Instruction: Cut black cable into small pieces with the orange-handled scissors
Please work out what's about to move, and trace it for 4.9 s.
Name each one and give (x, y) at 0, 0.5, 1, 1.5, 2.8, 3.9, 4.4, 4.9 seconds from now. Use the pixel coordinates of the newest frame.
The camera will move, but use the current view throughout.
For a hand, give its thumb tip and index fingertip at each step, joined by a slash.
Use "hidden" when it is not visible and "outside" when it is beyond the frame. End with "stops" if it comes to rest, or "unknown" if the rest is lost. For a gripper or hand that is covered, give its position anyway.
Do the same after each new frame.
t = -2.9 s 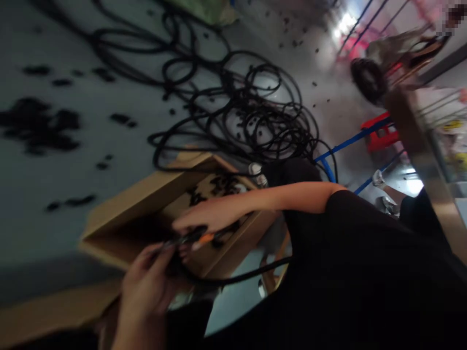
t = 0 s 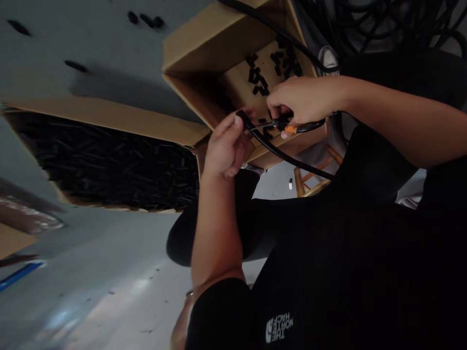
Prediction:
orange-handled scissors: (283, 125) (272, 121) (270, 124) (273, 123) (270, 123) (277, 127) (283, 125) (291, 122)
long black cable: (261, 139) (258, 151) (258, 154) (261, 157) (257, 160) (262, 164) (260, 163) (257, 138)
left hand: (234, 107)/(243, 114) (240, 101)/(249, 125) (223, 100)/(242, 124) (226, 104)/(242, 125) (235, 100)/(250, 126) (266, 119)/(255, 130) (269, 121)/(259, 134) (227, 107)/(241, 120)
right hand: (287, 134)/(274, 119) (273, 129)/(263, 110) (264, 132)/(261, 120) (274, 126)/(261, 115) (267, 131)/(256, 112) (274, 134)/(267, 120) (280, 132)/(274, 121) (289, 133)/(281, 117)

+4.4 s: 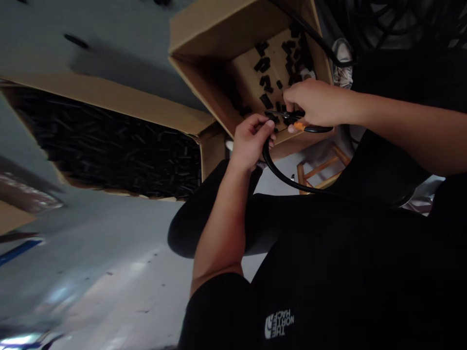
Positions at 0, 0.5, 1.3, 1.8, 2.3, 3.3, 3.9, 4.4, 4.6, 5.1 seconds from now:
orange-handled scissors: (293, 120) (302, 117) (287, 120) (288, 120) (296, 119) (310, 115) (308, 114) (295, 112) (295, 110) (293, 107)
long black cable: (267, 157) (266, 131) (270, 156) (271, 156) (273, 159) (276, 140) (277, 135) (261, 149) (261, 151) (266, 148)
left hand: (279, 114)/(268, 127) (238, 97)/(250, 111) (254, 95)/(262, 122) (249, 97)/(259, 121) (257, 102)/(265, 121) (266, 113)/(274, 125) (245, 95)/(253, 107) (256, 99)/(256, 115) (250, 96)/(250, 113) (262, 104)/(256, 110)
right hand: (290, 127)/(284, 115) (300, 128)/(292, 112) (275, 134)/(272, 110) (275, 136)/(282, 114) (290, 130)/(286, 115) (299, 129)/(300, 113) (298, 130)/(297, 113) (273, 140)/(276, 108) (273, 141)/(278, 108) (275, 132)/(287, 104)

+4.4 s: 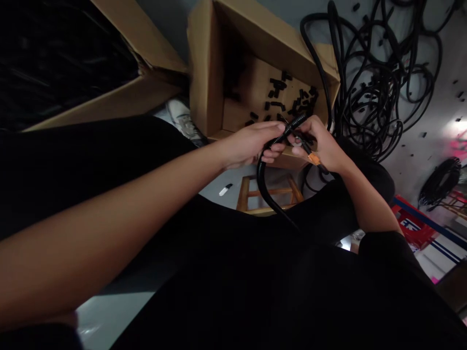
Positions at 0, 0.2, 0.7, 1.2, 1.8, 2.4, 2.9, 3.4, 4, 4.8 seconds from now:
orange-handled scissors: (307, 149) (308, 148) (305, 144) (311, 150) (309, 147) (311, 147) (317, 148) (313, 150) (313, 148) (315, 152)
long black cable: (264, 156) (262, 157) (259, 155) (260, 158) (262, 160) (256, 163) (269, 146) (277, 149) (269, 161) (271, 168)
right hand: (280, 156)/(291, 135) (278, 156)/(293, 137) (282, 150)/(298, 138) (291, 162)/(305, 145) (286, 152)/(298, 134) (287, 156)/(302, 140) (296, 156)/(310, 141) (292, 159)/(305, 144) (290, 156)/(303, 137) (296, 163)/(305, 142)

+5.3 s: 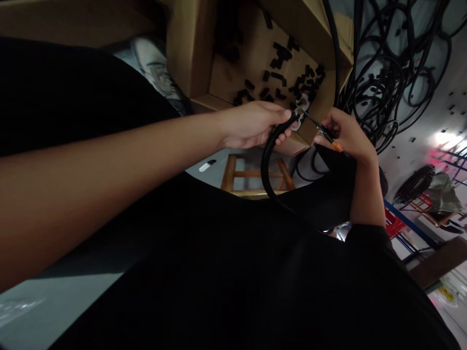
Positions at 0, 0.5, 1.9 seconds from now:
orange-handled scissors: (328, 136) (320, 141) (311, 134)
long black cable: (271, 142) (283, 130) (262, 143)
left hand: (291, 114)/(294, 123) (292, 97)/(295, 107) (292, 117)/(289, 118)
right hand: (308, 145)/(324, 131) (299, 147)/(312, 132) (289, 140)/(304, 127)

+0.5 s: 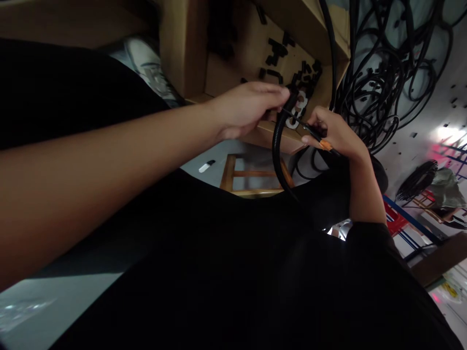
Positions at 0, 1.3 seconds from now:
orange-handled scissors: (317, 137) (309, 130)
long black cable: (279, 126) (258, 140)
left hand: (287, 92)/(289, 102) (288, 113)/(284, 114)
right hand: (295, 143)/(309, 129) (285, 137)/(301, 123)

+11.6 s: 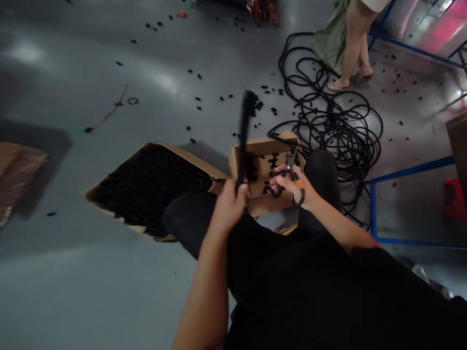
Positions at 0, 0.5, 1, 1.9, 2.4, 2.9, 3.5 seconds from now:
orange-handled scissors: (290, 175) hidden hidden (280, 159) (257, 156) (246, 154) (249, 151)

